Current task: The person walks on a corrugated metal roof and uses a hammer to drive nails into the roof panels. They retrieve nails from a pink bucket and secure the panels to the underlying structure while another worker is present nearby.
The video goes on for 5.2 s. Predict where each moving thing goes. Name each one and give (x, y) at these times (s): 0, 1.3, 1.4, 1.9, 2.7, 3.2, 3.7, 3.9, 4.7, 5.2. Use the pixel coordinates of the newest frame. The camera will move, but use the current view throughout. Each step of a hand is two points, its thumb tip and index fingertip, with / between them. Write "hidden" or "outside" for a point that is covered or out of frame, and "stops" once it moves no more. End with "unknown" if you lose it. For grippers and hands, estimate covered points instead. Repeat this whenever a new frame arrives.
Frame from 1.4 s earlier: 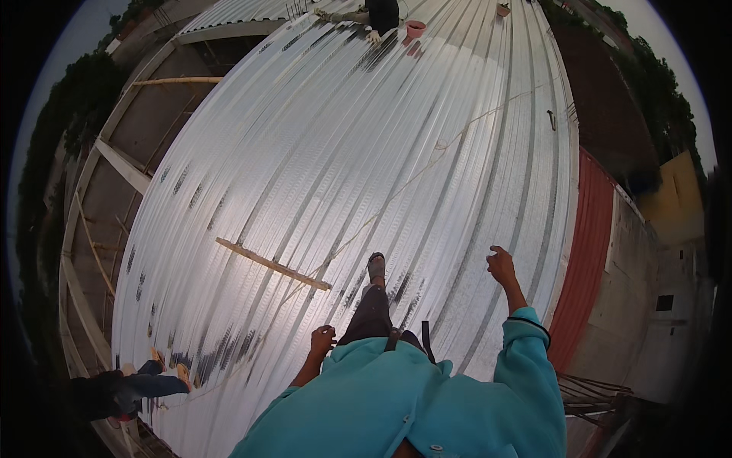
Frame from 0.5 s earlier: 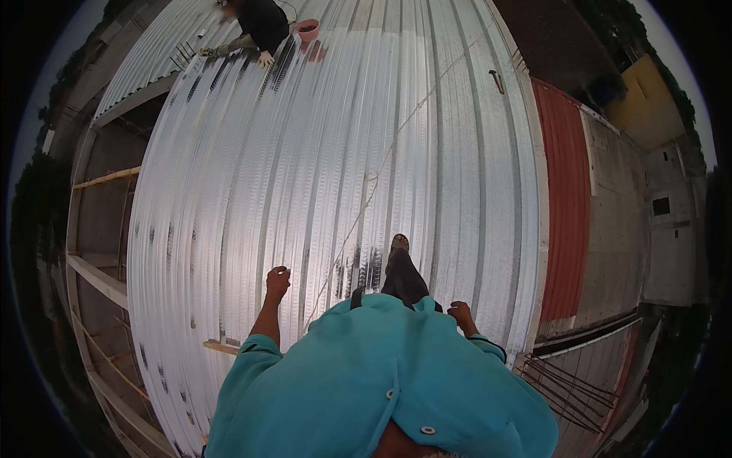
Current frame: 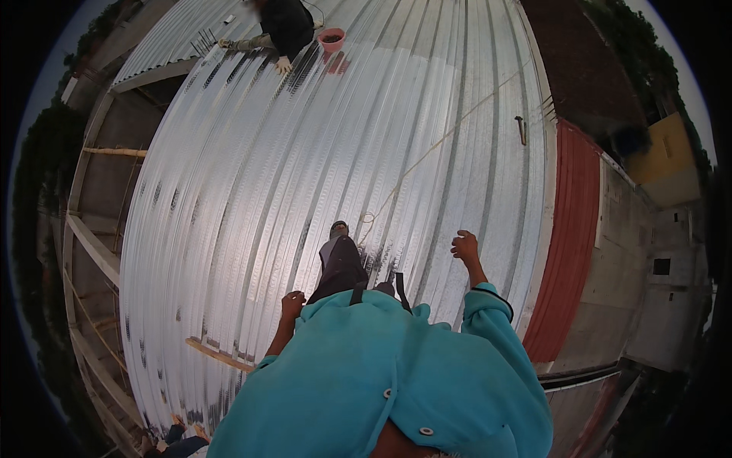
left hand: (303, 296)/(302, 292) (332, 46)/(330, 53) (333, 42)/(329, 48) (349, 68)/(348, 67) outside (404, 9)/(403, 13) outside outside outside outside
right hand: (453, 240)/(456, 232) (444, 121)/(442, 122) (448, 95)/(447, 98) (432, 35)/(431, 36) (459, 22)/(458, 24) outside outside outside outside outside

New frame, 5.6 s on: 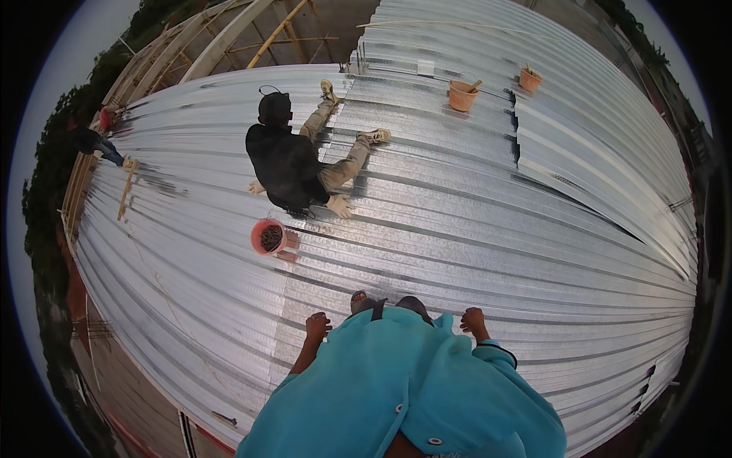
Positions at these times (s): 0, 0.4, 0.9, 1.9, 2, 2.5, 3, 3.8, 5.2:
left hand: (325, 315)/(326, 311) (327, 306)/(326, 302) (320, 320)/(319, 317) (332, 317)/(329, 316) (336, 316)/(333, 314) (328, 310)/(328, 303) (325, 308)/(326, 305) (360, 308)/(359, 307) (395, 172)/(396, 174)
right hand: (458, 318)/(458, 318) (449, 305)/(450, 297) (452, 310)/(451, 303) (450, 307)/(449, 297) (452, 306)/(451, 295) (450, 307)/(450, 296) (448, 306)/(448, 296) (478, 301)/(476, 295) (492, 187)/(489, 183)

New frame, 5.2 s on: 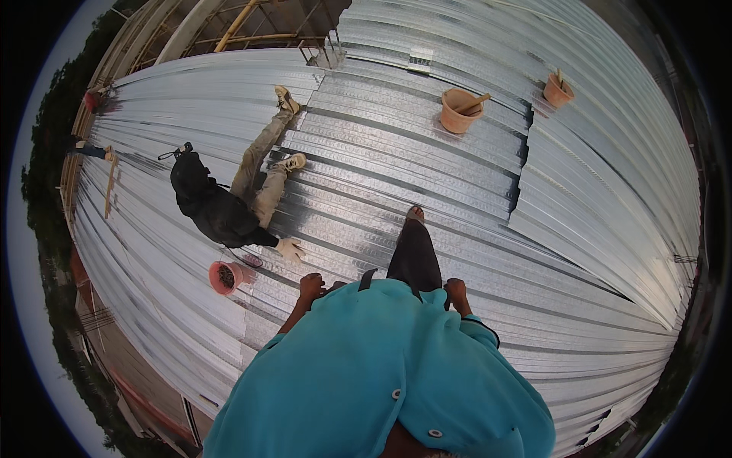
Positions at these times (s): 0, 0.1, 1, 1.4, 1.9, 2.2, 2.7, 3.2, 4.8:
hatchet with wooden handle: (470, 104) (470, 104) (470, 104) (470, 104) (470, 104) (470, 104) (463, 114) (468, 124) (368, 38)
left hand: (320, 276)/(322, 275) (335, 256)/(334, 253) (334, 157)/(334, 161) (307, 109)/(306, 112) (322, 138)/(321, 147) (352, 112)/(346, 123) (348, 113)/(341, 123) (343, 116)/(338, 125) (365, 76)/(348, 89)
right hand: (446, 289)/(445, 280) (457, 254)/(458, 249) (453, 190)/(454, 191) (424, 92)/(426, 93) (453, 93)/(455, 94) (454, 90)/(455, 89) (478, 108)/(478, 106) (484, 120)/(482, 116) (389, 30)/(390, 28)

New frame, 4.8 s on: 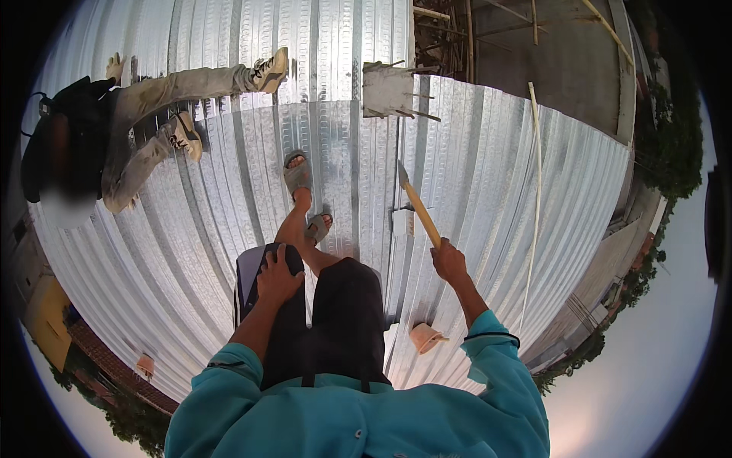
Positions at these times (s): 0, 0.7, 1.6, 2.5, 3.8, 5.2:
hatchet with wooden handle: (420, 208) (333, 81) (236, 82) (450, 150) (383, 32) outside
left hand: (302, 275)/(280, 244) (347, 254)/(319, 239) (352, 256)/(326, 244) (350, 249)/(326, 240) (358, 242)/(337, 241) (355, 245)/(336, 244)
right hand: (432, 251)/(442, 245) (390, 93)/(365, 80) (302, 87)/(266, 75) (491, 186)/(494, 167) (383, 46)/(394, 37) (338, 17)/(349, 3)

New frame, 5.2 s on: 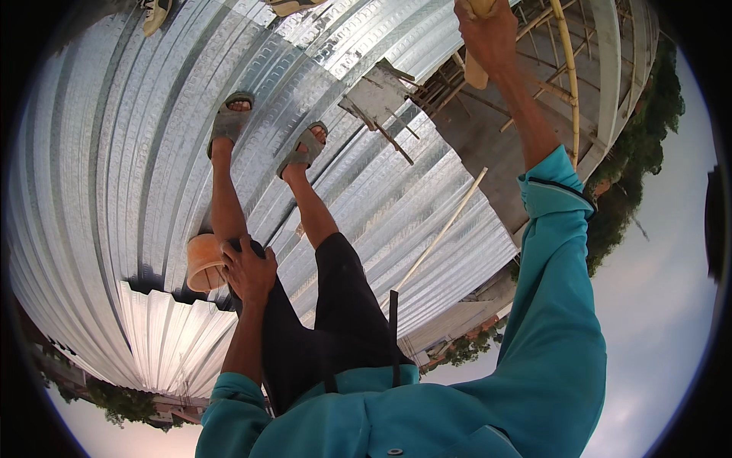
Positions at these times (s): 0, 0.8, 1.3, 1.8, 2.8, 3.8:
hatchet with wooden handle: (480, 9) (436, 84) (427, 115) (438, 91) (350, 135) (422, 105)
left hand: (265, 252)/(242, 238) (271, 249)/(249, 239) (269, 250)/(247, 236) (269, 252)/(247, 239) (269, 249)/(246, 237) (280, 243)/(262, 228)
right hand: (454, 33)/(471, 32) (439, 112)/(452, 96) (446, 154)/(453, 141) (446, 123)/(459, 110) (381, 171)/(387, 154) (432, 141)/(443, 125)

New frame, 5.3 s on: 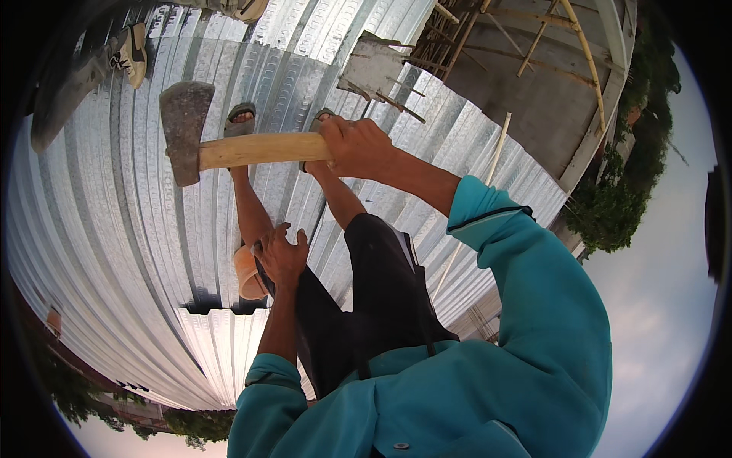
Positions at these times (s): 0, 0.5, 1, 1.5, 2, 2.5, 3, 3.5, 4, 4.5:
hatchet with wooden handle: (261, 148) (261, 142) (326, 127) (337, 200) (394, 211) (337, 241) (344, 240) (353, 246) (377, 250) (368, 250)
left hand: (299, 234)/(285, 226) (297, 235)/(284, 228) (294, 237)/(282, 229) (277, 241)/(269, 231) (256, 232)/(244, 211) (221, 200)/(208, 175) (242, 179)/(234, 145) (268, 179)/(264, 137) (354, 145)/(345, 100) (265, 107)/(260, 76)
right hand: (329, 152)/(330, 134) (331, 151)/(330, 132) (380, 147)/(379, 132) (372, 242)/(375, 226) (378, 235)/(379, 236) (321, 257)/(319, 259) (324, 256)/(321, 256) (333, 261)/(331, 257) (354, 260)/(349, 258) (352, 262)/(347, 257)

